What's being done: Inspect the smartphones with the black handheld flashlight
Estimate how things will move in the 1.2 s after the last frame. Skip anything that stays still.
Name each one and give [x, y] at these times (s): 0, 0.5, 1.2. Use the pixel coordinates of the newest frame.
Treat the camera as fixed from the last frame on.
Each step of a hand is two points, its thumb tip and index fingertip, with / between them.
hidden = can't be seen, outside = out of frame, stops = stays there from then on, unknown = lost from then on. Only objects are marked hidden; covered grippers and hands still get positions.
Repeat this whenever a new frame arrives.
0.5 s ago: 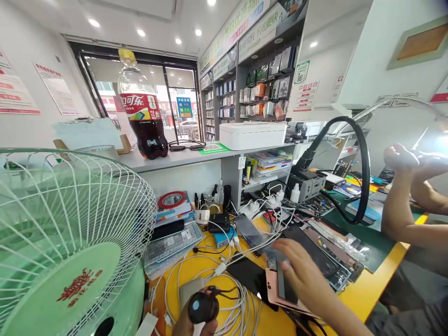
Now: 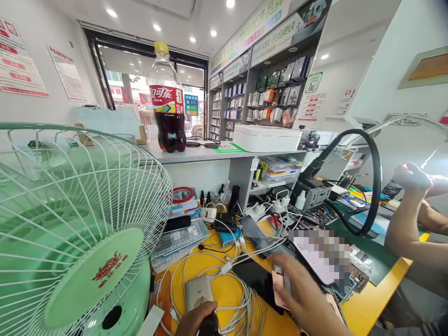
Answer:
black handheld flashlight: hidden [212, 271] [228, 222]
gold smartphone with ring holder: [199, 297] [200, 313] [203, 315]
right hand: [276, 281]/[270, 258] [194, 273]/[197, 275] [235, 205]/[225, 228]

